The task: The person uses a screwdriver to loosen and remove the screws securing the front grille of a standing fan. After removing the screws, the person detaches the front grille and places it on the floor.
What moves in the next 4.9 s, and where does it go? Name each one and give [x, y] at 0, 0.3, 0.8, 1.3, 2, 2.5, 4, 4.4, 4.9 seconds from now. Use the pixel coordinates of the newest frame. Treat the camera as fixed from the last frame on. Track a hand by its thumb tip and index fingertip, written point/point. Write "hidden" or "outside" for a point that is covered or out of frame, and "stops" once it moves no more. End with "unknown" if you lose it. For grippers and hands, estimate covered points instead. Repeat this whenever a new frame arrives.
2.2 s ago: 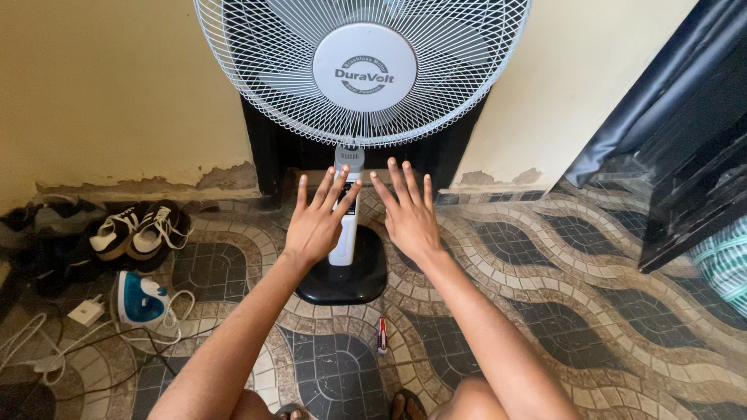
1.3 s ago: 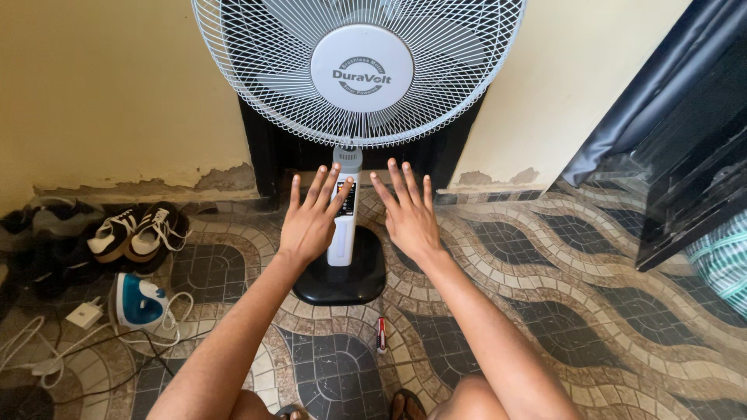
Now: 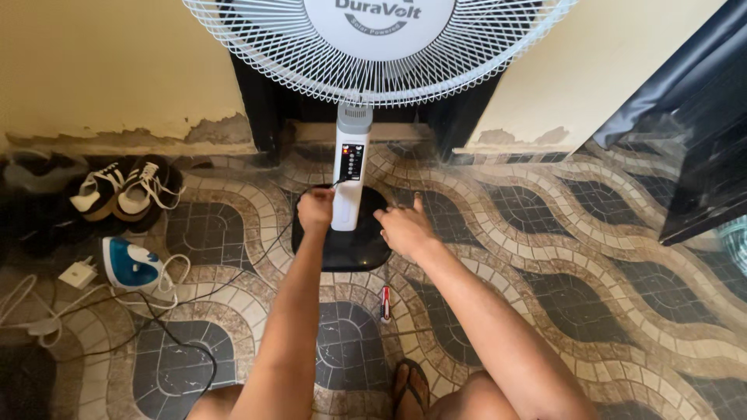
screwdriver with stars-and-stripes handle: [386, 299] [386, 299] [386, 299] [386, 299] [386, 299] [386, 299] [391, 298] [398, 253] [427, 182]
thin black charging cable: [210, 299] [214, 289] [220, 281] [221, 279] [176, 331] [205, 294] [163, 334] stops
left hand: [335, 190]/[328, 194] [351, 196]/[342, 183] [352, 188]/[339, 184] [349, 183]/[342, 181] [300, 195]/[295, 195] [200, 277]/[196, 276] [358, 266]/[354, 252] [355, 255]/[352, 242] [353, 242]/[353, 229]
right hand: [387, 232]/[379, 217] [387, 231]/[381, 218] [387, 233]/[380, 224] [387, 235]/[379, 225] [385, 232]/[379, 220] [412, 240]/[408, 224] [388, 311]/[397, 303] [398, 261]/[399, 259] [434, 197]/[439, 183]

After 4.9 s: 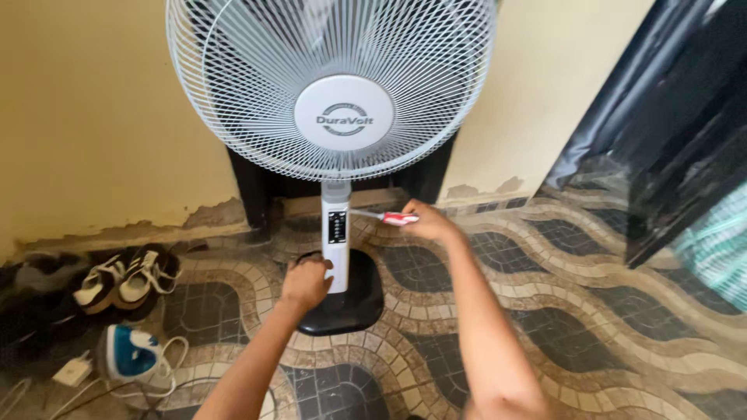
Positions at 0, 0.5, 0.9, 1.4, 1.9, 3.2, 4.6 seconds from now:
screwdriver with stars-and-stripes handle: [392, 218] [381, 214] [375, 209] [361, 212] [380, 198] [393, 183] [397, 197]
left hand: [331, 278]/[331, 267] [342, 222]/[339, 215] [331, 205]/[336, 205] [317, 195]/[327, 195] [320, 189]/[309, 181] [333, 173]/[341, 169] [351, 187]/[352, 179]
right hand: [402, 232]/[405, 219] [390, 228]/[391, 212] [389, 207]/[385, 210] [373, 210]/[374, 226] [383, 209]/[383, 202] [406, 175]/[401, 188] [405, 189]/[403, 205]

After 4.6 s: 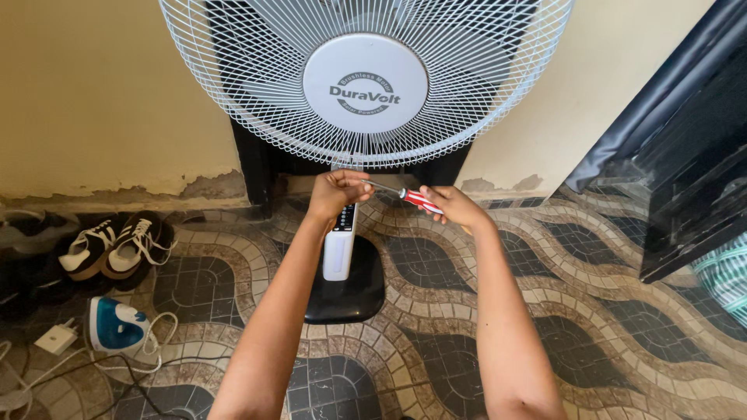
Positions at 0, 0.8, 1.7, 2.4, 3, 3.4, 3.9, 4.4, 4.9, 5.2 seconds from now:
screwdriver with stars-and-stripes handle: [413, 198] [424, 203] [423, 209] [427, 191] [407, 178] stops
left hand: [365, 185]/[366, 177] [352, 191]/[357, 174] [358, 172]/[355, 199] [342, 186]/[337, 178] [345, 163]/[356, 157] [344, 165]/[355, 162] [344, 167]/[352, 164] [345, 169]/[349, 173] [342, 164]/[353, 158] [342, 166]/[351, 160]
right hand: [422, 190]/[420, 207] [433, 196]/[426, 208] [430, 199]/[427, 222] [434, 191]/[436, 196] [415, 184]/[422, 178] [417, 185]/[422, 180] [414, 190]/[432, 173] [427, 177]/[425, 173] [433, 170]/[423, 181] [437, 169]/[428, 184]

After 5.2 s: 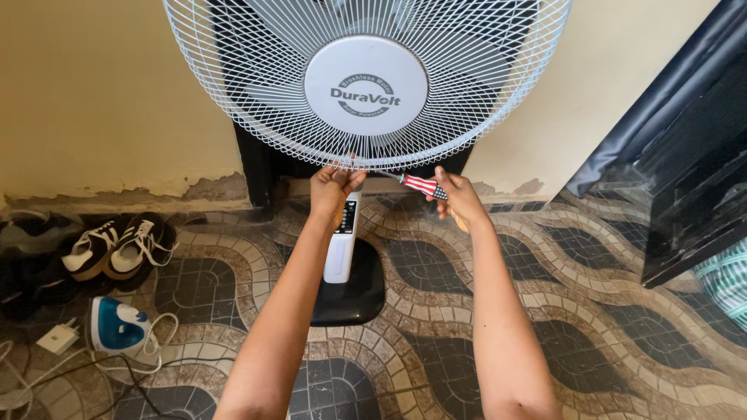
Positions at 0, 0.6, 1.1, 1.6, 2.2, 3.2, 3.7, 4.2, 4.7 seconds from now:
screwdriver with stars-and-stripes handle: [413, 182] [413, 177] [414, 173] [415, 172] [416, 172] [418, 167] stops
right hand: [438, 171]/[428, 186] [432, 178]/[431, 173] [438, 174]/[435, 163] [445, 165]/[436, 170] [440, 174]/[438, 160] [446, 164]/[446, 156] [457, 155]/[440, 162] [448, 164]/[451, 150] [453, 158]/[445, 164]

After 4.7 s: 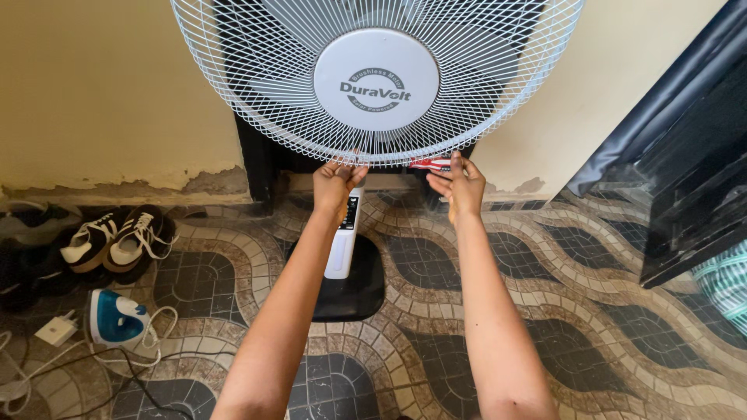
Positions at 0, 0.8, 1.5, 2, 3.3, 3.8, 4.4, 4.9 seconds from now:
screwdriver with stars-and-stripes handle: [423, 165] [421, 163] [418, 177] [417, 172] [475, 176] [468, 157] [465, 163] [436, 204]
white DuraVolt standing fan: [370, 127] [370, 127] [370, 127] [370, 127] [370, 127] [368, 110] [369, 117] [369, 125]
left hand: [348, 166]/[356, 160] [346, 166]/[354, 163] [347, 165]/[354, 160] [346, 167]/[355, 160] [227, 121]/[237, 109] [262, 82]/[220, 61] [253, 98]/[215, 75] [350, 173]/[343, 155]
right hand: [456, 156]/[447, 162] [456, 159]/[457, 161] [461, 155]/[440, 157] [439, 161]/[440, 169] [506, 142]/[515, 137] [482, 117]/[497, 98] [486, 123]/[501, 104] [458, 160]/[454, 170]

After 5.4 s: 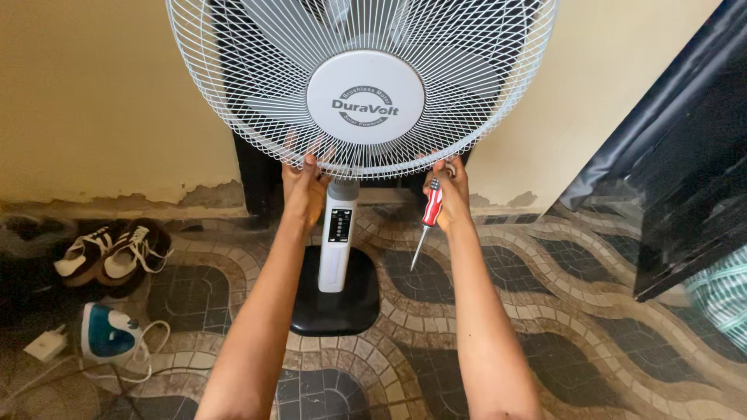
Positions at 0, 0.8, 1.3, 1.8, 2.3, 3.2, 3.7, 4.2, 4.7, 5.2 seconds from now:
screwdriver with stars-and-stripes handle: [431, 215] [438, 213] [437, 215] [443, 214] [423, 190] [415, 183] stops
white DuraVolt standing fan: [361, 140] [362, 118] [372, 117] stops
left hand: [310, 160]/[296, 138] [309, 148]/[294, 149] [315, 147]/[295, 151] [323, 171]/[305, 145] [351, 179]/[354, 180] [349, 175]/[358, 173] stops
right hand: [434, 166]/[440, 157] [442, 155]/[443, 156] [449, 153]/[447, 159] [490, 178]/[464, 188] [464, 175]/[445, 183] [455, 170]/[445, 181] [445, 175]/[439, 169] [448, 166]/[438, 170] stops

